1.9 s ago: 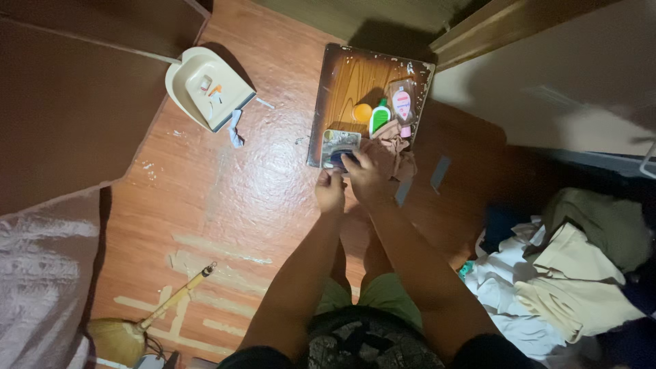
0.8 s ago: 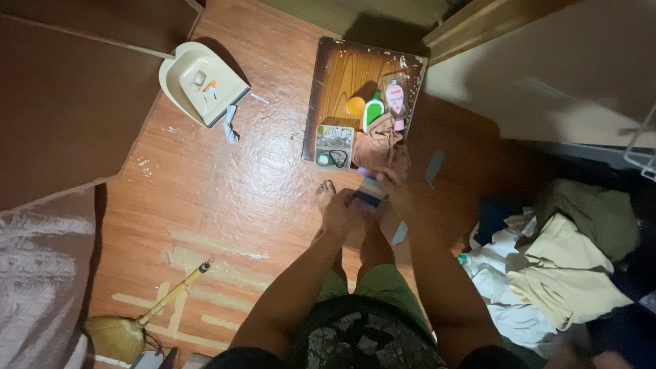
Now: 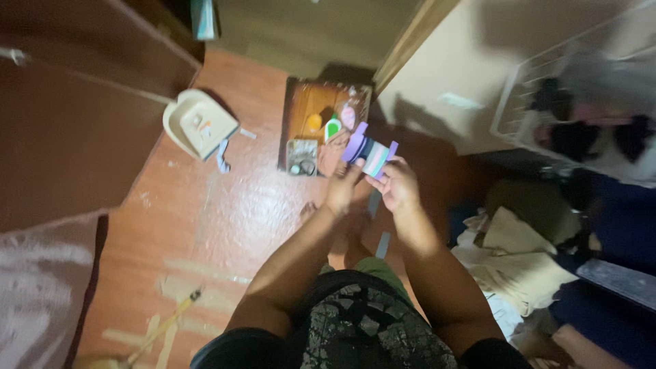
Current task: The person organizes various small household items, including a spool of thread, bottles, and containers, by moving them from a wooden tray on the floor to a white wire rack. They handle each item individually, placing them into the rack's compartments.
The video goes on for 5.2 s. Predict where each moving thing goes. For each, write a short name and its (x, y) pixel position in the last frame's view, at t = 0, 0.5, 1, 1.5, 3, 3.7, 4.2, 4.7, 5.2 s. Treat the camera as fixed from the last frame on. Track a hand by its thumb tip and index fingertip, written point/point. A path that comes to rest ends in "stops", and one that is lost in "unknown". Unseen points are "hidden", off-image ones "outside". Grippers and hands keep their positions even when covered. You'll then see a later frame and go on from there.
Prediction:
purple card of hair ties: (370, 154) (420, 117) (433, 93) (455, 116) (433, 133) (420, 136) (425, 135) (433, 136) (440, 136)
left hand: (360, 161)/(361, 151) (404, 123)/(406, 105) (432, 113)/(423, 81) (416, 107)/(420, 100) (427, 125)/(429, 115) (388, 134)/(388, 129) (399, 141)/(398, 139) (400, 135)/(400, 139) (399, 144)/(397, 148)
right hand: (385, 163)/(385, 157) (438, 131)/(438, 127) (463, 127)/(463, 121) (472, 135)/(473, 131) (460, 142)/(469, 134) (423, 135)/(429, 121) (411, 147)/(445, 110) (428, 136)/(449, 120) (442, 134)/(462, 122)

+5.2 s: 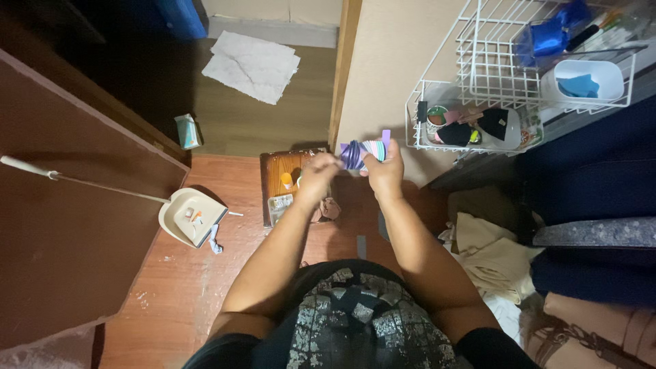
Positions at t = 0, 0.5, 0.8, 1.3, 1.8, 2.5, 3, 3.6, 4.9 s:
purple card of hair ties: (365, 153) (367, 160) (365, 162) (364, 161) (361, 164) (352, 174) (342, 171) (261, 223) (281, 205)
dark blue hair tie: (339, 162) (309, 161) hidden hidden hidden (320, 164) hidden hidden hidden
left hand: (339, 164)/(339, 168) (311, 150)/(308, 141) (306, 149)/(309, 131) (339, 164)/(340, 161) (339, 164)/(341, 166) (329, 161)/(328, 150) (327, 180)/(329, 176) (253, 235)/(255, 234) (303, 225)/(303, 222)
right hand: (365, 151)/(375, 141) (367, 160)/(377, 145) (365, 163)/(376, 145) (365, 163)/(374, 150) (363, 164)/(372, 154) (356, 176)/(360, 158) (343, 175)/(347, 157) (313, 219)/(313, 217) (318, 232)/(318, 237)

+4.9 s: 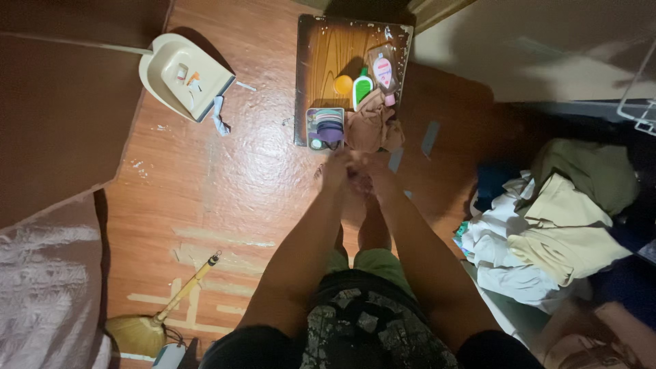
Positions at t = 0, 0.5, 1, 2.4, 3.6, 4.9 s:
dark blue hair tie: hidden (373, 154) (475, 190) hidden hidden hidden
left hand: (349, 151)/(348, 145) (367, 151)/(371, 148) (434, 159)/(454, 158) outside outside outside
right hand: (365, 160)/(362, 166) (387, 152)/(386, 153) (523, 161)/(511, 167) outside (618, 272)/(609, 264) outside

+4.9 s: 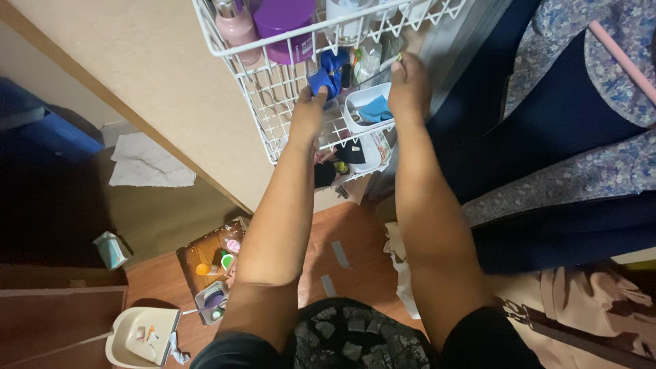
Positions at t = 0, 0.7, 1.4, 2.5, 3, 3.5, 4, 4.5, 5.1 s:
clear container with blue ribbon and packets: (351, 72) (333, 82) (238, 196) (190, 274) (202, 268) (190, 263) stops
white tub with blue cloth: (371, 109) (371, 109) (371, 109) (371, 109) (371, 109) (371, 109) (371, 109) (378, 107) (377, 86)
pink cloth: hidden hidden hidden (254, 278) (256, 277) (251, 266) (235, 224) (407, 209) (421, 180)
left hand: (323, 88)/(312, 85) (296, 97)/(281, 84) (203, 234)/(207, 214) (187, 294)/(187, 287) (197, 281)/(200, 277) (173, 277)/(160, 275) (232, 234)/(244, 215) (351, 111)/(350, 97) (342, 83)/(344, 74)
right hand: (396, 63)/(402, 52) (384, 73)/(389, 54) (282, 177)/(275, 155) (258, 280)/(261, 277) (260, 282)/(261, 281) (269, 259)/(270, 257) (220, 254)/(228, 224) (429, 194)/(446, 181) (439, 167)/(450, 145)

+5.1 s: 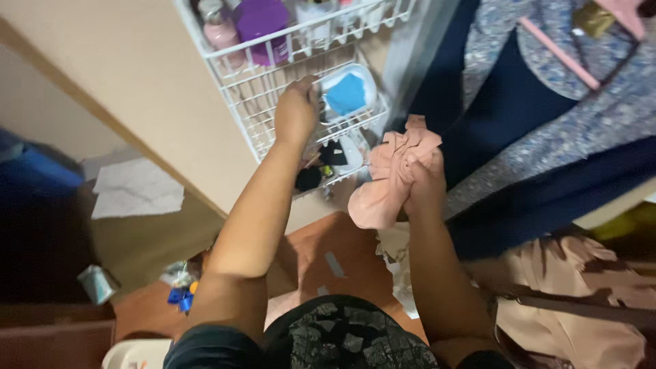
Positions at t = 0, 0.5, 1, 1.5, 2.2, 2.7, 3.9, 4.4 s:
white tub with blue cloth: (345, 93) (300, 171) (164, 260) (226, 312) (256, 301) (221, 293) hidden hidden
pink cloth: (395, 174) (300, 241) (221, 277) (260, 277) (287, 284) (270, 263) (359, 120) (321, 106)
left hand: (314, 93)/(315, 86) (270, 166)/(276, 157) (132, 267)/(134, 257) (217, 328)/(218, 328) (260, 309)/(255, 314) (260, 287)/(260, 274) (257, 116)/(246, 105) (263, 120)/(246, 105)
right hand: (410, 160)/(417, 139) (313, 185)/(299, 176) (207, 247)/(196, 235) (260, 266)/(256, 260) (290, 269)/(287, 266) (276, 263)/(278, 250) (297, 108)/(293, 98) (331, 104)/(323, 95)

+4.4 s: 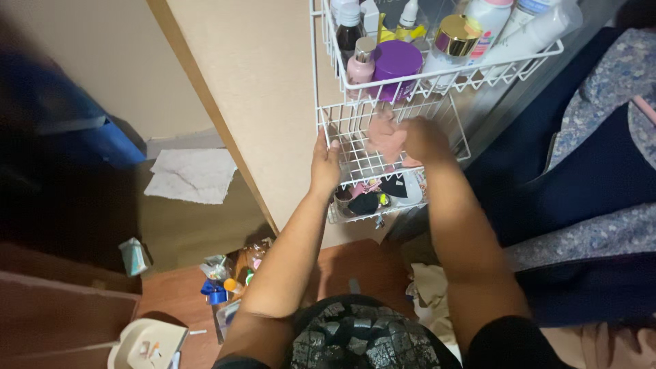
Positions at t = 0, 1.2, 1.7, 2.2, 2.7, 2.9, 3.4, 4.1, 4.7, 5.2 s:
pink cloth: (391, 138) (351, 113) (349, 118) (419, 132) (402, 148) (398, 136) (387, 145) (355, 156) (396, 133) (339, 163)
left hand: (335, 142)/(323, 125) (334, 144)/(323, 128) (334, 144)/(324, 128) (332, 144)/(323, 129) (331, 145)/(322, 130) (332, 145)/(323, 129) (332, 142)/(323, 128) (329, 142)/(323, 130) (329, 141)/(322, 129) (305, 186)/(290, 178)
right hand: (401, 139)/(395, 128) (339, 113)/(342, 106) (340, 119)/(333, 106) (451, 90)/(458, 89) (427, 116)/(423, 113) (387, 146)/(385, 140) (404, 149)/(393, 151) (360, 163)/(342, 153) (394, 135)/(398, 139) (348, 161)/(327, 161)

